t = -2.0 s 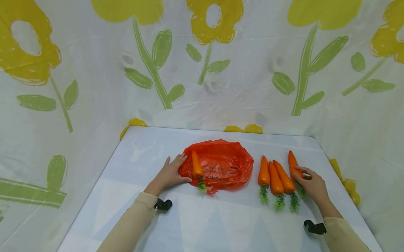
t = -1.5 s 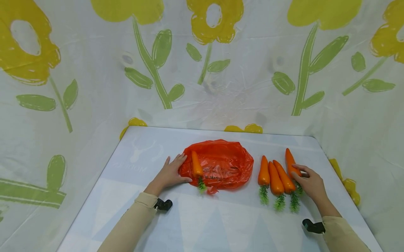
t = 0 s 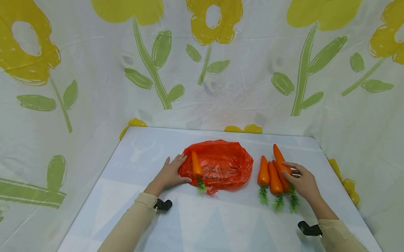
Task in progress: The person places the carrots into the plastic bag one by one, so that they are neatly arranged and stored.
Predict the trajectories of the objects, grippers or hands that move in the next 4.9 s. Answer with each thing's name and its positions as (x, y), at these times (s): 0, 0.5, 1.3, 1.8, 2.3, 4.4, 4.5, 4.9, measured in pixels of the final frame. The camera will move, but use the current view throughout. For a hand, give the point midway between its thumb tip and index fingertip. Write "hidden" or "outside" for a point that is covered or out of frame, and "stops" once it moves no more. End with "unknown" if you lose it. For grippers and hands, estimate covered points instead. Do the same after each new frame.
orange toy carrot with green leaves: (281, 162) (277, 162) (268, 162) (263, 162) (258, 163) (234, 166) (232, 166) (226, 167)
right hand: (282, 168) (279, 168) (271, 169) (266, 170) (261, 172) (236, 175) (235, 175) (229, 175)

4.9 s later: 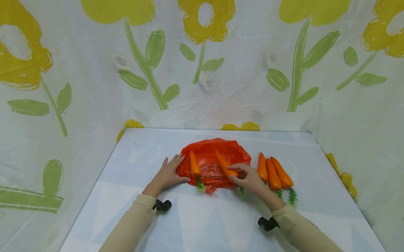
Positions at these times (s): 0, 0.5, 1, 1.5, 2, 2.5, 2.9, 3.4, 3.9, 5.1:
orange toy carrot with green leaves: (224, 165) (219, 164) (215, 164) (211, 163) (207, 163) (204, 163) stops
right hand: (227, 174) (222, 173) (217, 172) (213, 171) (207, 170) (203, 169) (201, 168) (201, 169) (201, 167) (206, 167)

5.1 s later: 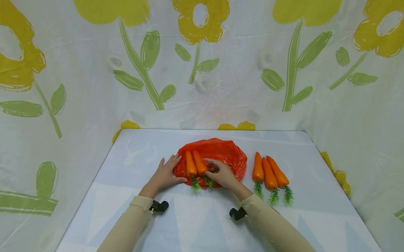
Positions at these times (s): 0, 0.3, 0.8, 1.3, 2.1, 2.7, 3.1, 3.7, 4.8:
right hand: (203, 167) (204, 167) (207, 167) (211, 167) (218, 168) (224, 168) (227, 167) (232, 167) (241, 167)

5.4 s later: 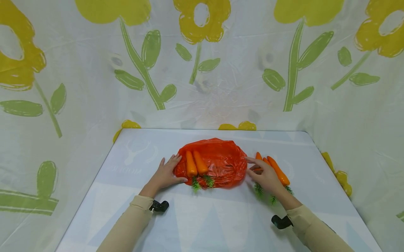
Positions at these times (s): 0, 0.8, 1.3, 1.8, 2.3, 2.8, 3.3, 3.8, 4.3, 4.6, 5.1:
right hand: (245, 165) (255, 165) (261, 165) (267, 165) (276, 166) (278, 172) (278, 176) (280, 177) (286, 176) stops

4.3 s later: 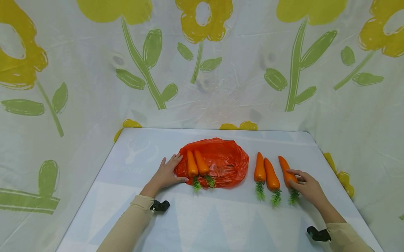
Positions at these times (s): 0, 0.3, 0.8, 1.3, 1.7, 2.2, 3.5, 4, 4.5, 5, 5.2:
orange toy carrot with green leaves: (287, 172) (287, 172) (288, 172) (288, 171) (287, 170) (286, 169) (279, 168) (275, 168) (272, 167) (268, 166) (267, 166)
right hand: (287, 177) (287, 177) (287, 177) (287, 176) (287, 175) (286, 174) (280, 173) (277, 172) (274, 171) (271, 171) (269, 171)

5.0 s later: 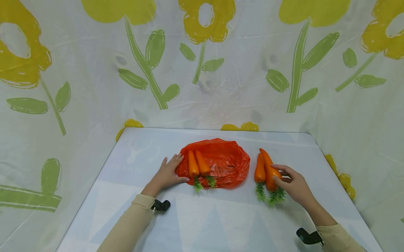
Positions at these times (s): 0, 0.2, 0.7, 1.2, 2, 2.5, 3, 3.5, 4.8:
orange toy carrot with green leaves: (270, 167) (268, 167) (264, 165) (260, 165) (254, 164) (249, 164) (241, 165) (234, 166) (221, 165)
right hand: (272, 172) (270, 172) (266, 171) (262, 171) (257, 170) (251, 171) (243, 171) (235, 171) (221, 169)

